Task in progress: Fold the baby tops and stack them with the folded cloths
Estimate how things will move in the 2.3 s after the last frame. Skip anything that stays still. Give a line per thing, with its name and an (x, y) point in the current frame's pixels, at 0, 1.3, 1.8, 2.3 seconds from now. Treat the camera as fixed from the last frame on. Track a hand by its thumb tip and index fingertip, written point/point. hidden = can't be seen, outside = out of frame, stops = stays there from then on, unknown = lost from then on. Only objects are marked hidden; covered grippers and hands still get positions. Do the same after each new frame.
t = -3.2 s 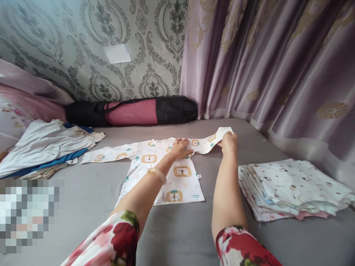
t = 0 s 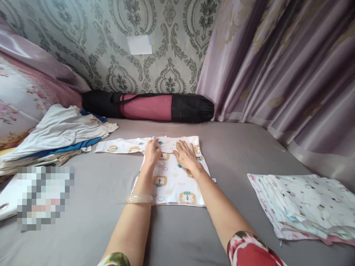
left hand: (157, 148)/(159, 140) (158, 148)/(161, 142) (168, 148)/(163, 142) (165, 147)/(165, 142)
right hand: (175, 151)/(176, 143) (189, 145)/(199, 140) (183, 144)/(185, 137) (173, 144)/(174, 136)

